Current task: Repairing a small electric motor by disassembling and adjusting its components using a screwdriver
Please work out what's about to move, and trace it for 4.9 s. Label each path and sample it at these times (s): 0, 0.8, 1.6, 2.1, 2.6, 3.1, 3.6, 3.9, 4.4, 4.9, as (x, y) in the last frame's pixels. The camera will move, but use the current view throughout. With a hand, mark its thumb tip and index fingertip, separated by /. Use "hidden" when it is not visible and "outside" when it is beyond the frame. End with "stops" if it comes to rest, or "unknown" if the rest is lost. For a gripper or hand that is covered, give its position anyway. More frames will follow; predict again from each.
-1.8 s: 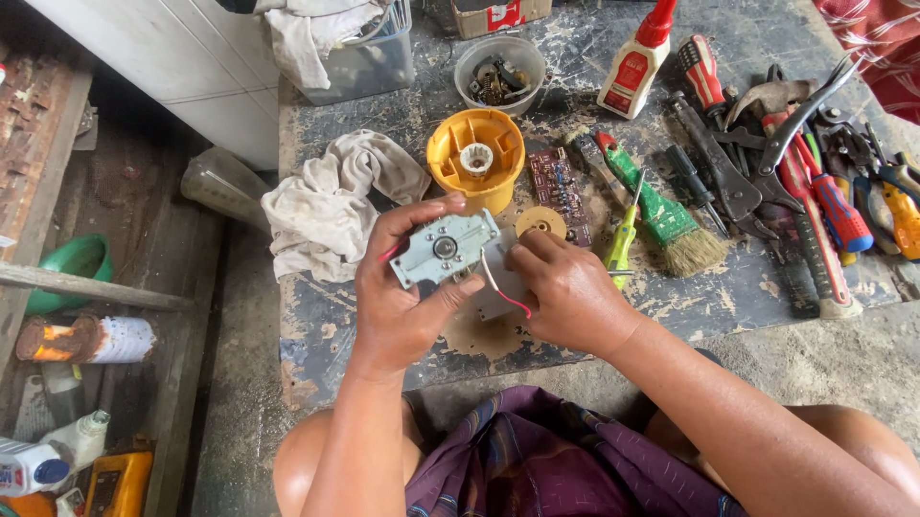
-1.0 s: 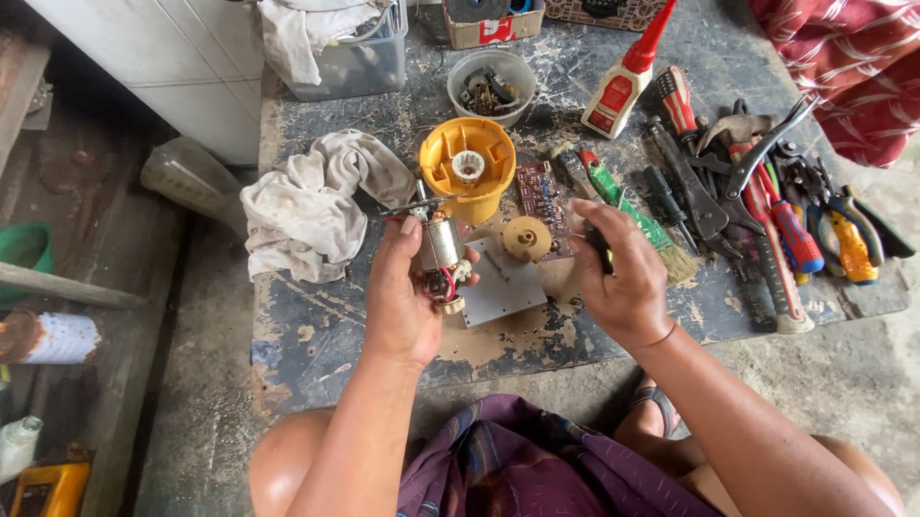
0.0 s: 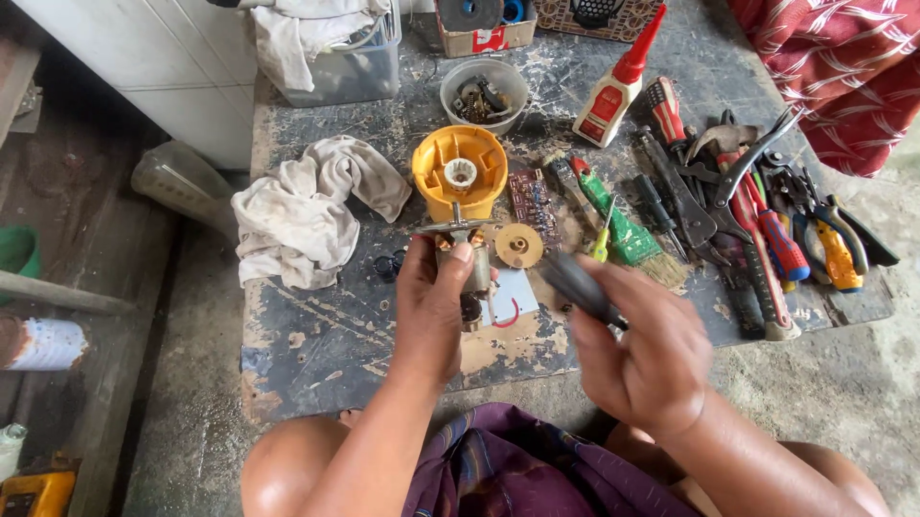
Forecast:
small electric motor: (467, 266) (432, 260) (430, 259) (469, 251) (469, 254) (470, 256) (471, 256) (464, 260) (458, 259) (484, 286)
black-handled screwdriver: (579, 287) (506, 271) (568, 178) (538, 237) (521, 263) (522, 262) (521, 270) (525, 254) (526, 230) (582, 168)
left hand: (465, 248)/(464, 233) (430, 227)/(425, 218) (433, 234)/(425, 202) (496, 274)/(465, 218) (500, 272)/(470, 226) (501, 272)/(472, 227) (482, 277)/(469, 225) (496, 271)/(473, 229) (480, 277)/(469, 233) (476, 273)/(501, 244)
right hand: (577, 317)/(594, 271) (501, 285)/(502, 268) (539, 205)/(539, 197) (532, 245)/(520, 245) (535, 267)/(514, 246) (537, 271)/(519, 256) (532, 270)/(510, 260) (506, 264)/(503, 251) (495, 248)/(498, 239) (556, 173)/(542, 164)

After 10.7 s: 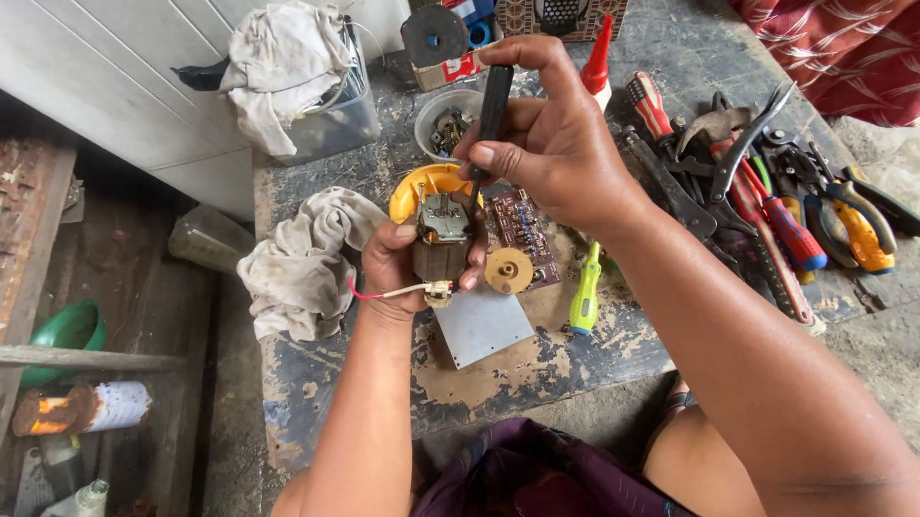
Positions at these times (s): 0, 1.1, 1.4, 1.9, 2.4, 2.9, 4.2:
small electric motor: (441, 247) (446, 241) (441, 233) (429, 205) (419, 197) (406, 195) (388, 185)
black-handled screwdriver: (489, 126) (495, 115) (470, 158) (481, 160) (480, 166) (488, 175) (520, 273)
long thin screw: (421, 198) (419, 196) (426, 199) (439, 205) hidden hidden hidden
left hand: (411, 233)/(477, 206) (418, 234)/(473, 200) (438, 222)/(454, 187) (465, 225)/(436, 167) (462, 207)/(404, 154) (445, 218)/(394, 150) (419, 195)/(371, 147)
right hand: (472, 152)/(490, 67) (489, 106)/(496, 21) (417, 192)/(418, 168) (433, 183)/(436, 176) (439, 186)/(441, 180) (449, 187)/(444, 169) (508, 295)/(495, 273)

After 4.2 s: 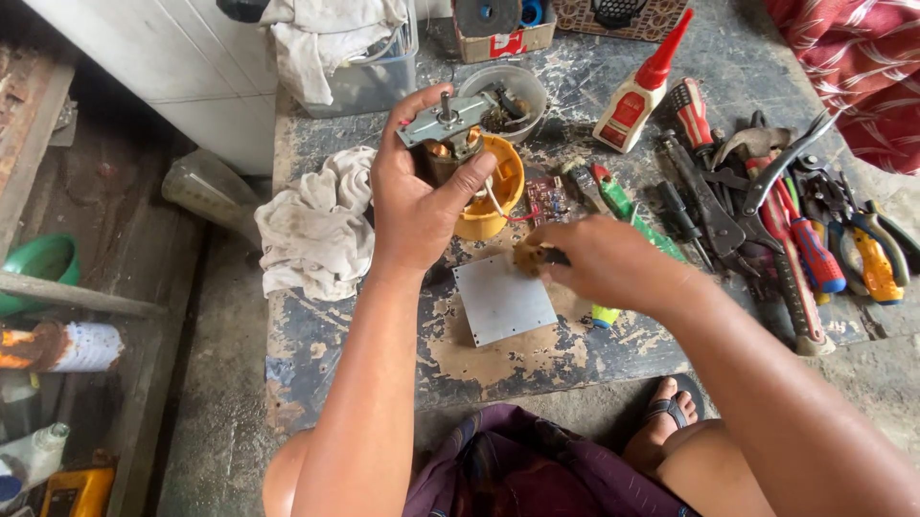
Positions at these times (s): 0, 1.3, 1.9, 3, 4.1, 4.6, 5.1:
small electric motor: (448, 141) (448, 130) (459, 175) stops
black-handled screwdriver: (553, 256) (601, 230) (605, 224) (595, 208) (550, 248) (505, 275) (537, 270)
tan plastic fan impeller: (529, 257) (561, 230) (564, 220) (549, 220) stops
square aluminium heat sink: (505, 297) (505, 297) (505, 297) (463, 276) (443, 276) (439, 298) (432, 307)
left hand: (490, 154)/(446, 96) (472, 127)/(430, 106) (414, 168)/(401, 176) (472, 309)/(442, 228) (466, 300)/(435, 216) (463, 337)/(434, 248) (447, 352)/(422, 271)
right hand: (540, 275)/(526, 252) (581, 238)/(576, 234) (584, 232)/(581, 224) (565, 216)/(567, 218) (530, 256)/(525, 253) (525, 272)/(483, 255) (542, 273)/(528, 271)

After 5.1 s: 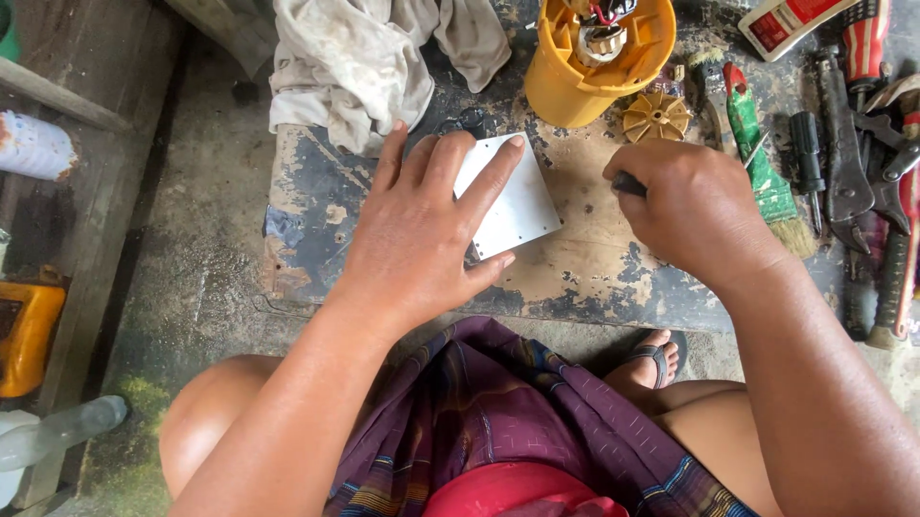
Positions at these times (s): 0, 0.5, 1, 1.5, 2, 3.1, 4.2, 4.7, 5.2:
black-handled screwdriver: (628, 184) (631, 169) (640, 173) (668, 199) (740, 214) (742, 194) (741, 170) (732, 147) (719, 111)
square aluminium heat sink: (506, 197) (514, 198) (487, 174) (544, 180) stops
long thin screw: hidden (590, 183) (595, 185) (620, 189) (677, 195) (678, 180) (674, 141) (663, 132) (659, 75)
left hand: (505, 257)/(515, 143) (506, 265)/(518, 143) (562, 221)/(552, 186) (566, 174)/(582, 189) (560, 174)/(574, 176) (614, 163)/(610, 159) (663, 145)/(655, 123) (665, 127)/(656, 137) (641, 79)/(649, 132)
right hand: (635, 189)/(616, 182) (595, 170)/(604, 168) (606, 174)/(615, 172) (639, 196)/(639, 180) (703, 211)/(701, 196) (705, 187)/(701, 177) (695, 156)/(698, 147) (675, 130)/(686, 120) (655, 89)/(674, 57)

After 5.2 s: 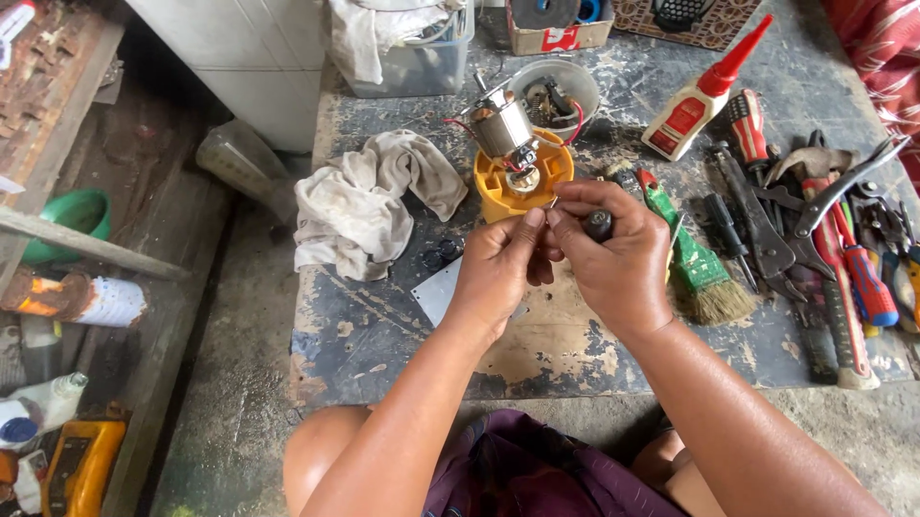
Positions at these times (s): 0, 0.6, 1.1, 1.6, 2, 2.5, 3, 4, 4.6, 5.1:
small electric motor: (502, 129) (503, 127) (510, 115) (562, 125) (558, 124) (554, 128) (556, 126) (552, 132) (530, 118) (528, 125)
black-handled screwdriver: (598, 224) (621, 173) (636, 143) (667, 152) (664, 157) (645, 160) (650, 163) (657, 159) (600, 126) (603, 130)
long thin screw: (552, 205) (573, 144) (572, 128) (602, 130) (596, 127) (588, 136) (592, 138) (582, 148) (556, 127) (555, 132)
left hand: (542, 209)/(559, 242) (529, 136)/(490, 143) (536, 139)/(500, 125) (572, 167)/(539, 110) (566, 166)/(533, 107) (563, 164)/(532, 108) (563, 167)/(531, 110) (564, 169)/(530, 124) (540, 161)/(507, 106) (542, 166)/(504, 113)
right hand: (551, 215)/(556, 194) (576, 163)/(581, 148) (589, 123)/(593, 122) (624, 111)/(625, 123) (629, 115)/(631, 127) (613, 119)/(615, 137) (611, 122)/(626, 147) (607, 135)/(620, 149) (571, 110)/(577, 114) (568, 112)/(578, 116)

